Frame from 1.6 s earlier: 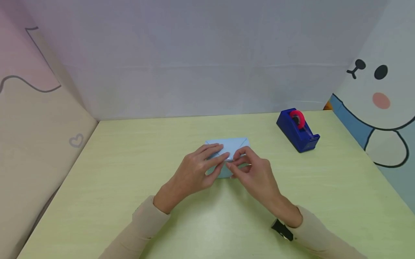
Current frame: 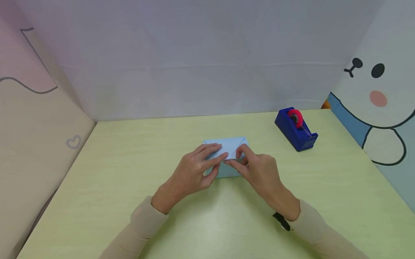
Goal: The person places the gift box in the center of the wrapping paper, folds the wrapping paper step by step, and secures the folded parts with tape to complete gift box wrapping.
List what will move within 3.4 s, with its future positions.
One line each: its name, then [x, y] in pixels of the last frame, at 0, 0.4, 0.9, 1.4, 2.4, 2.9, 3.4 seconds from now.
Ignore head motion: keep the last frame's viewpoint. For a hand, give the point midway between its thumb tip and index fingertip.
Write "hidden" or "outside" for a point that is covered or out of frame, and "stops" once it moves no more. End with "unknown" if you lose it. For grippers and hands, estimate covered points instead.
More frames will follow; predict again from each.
left hand: [221, 160] [221, 160] [217, 158] [212, 158] [209, 152] [207, 148] unknown
right hand: [232, 161] [235, 160] [238, 154] [240, 153] [239, 154] [240, 149] unknown

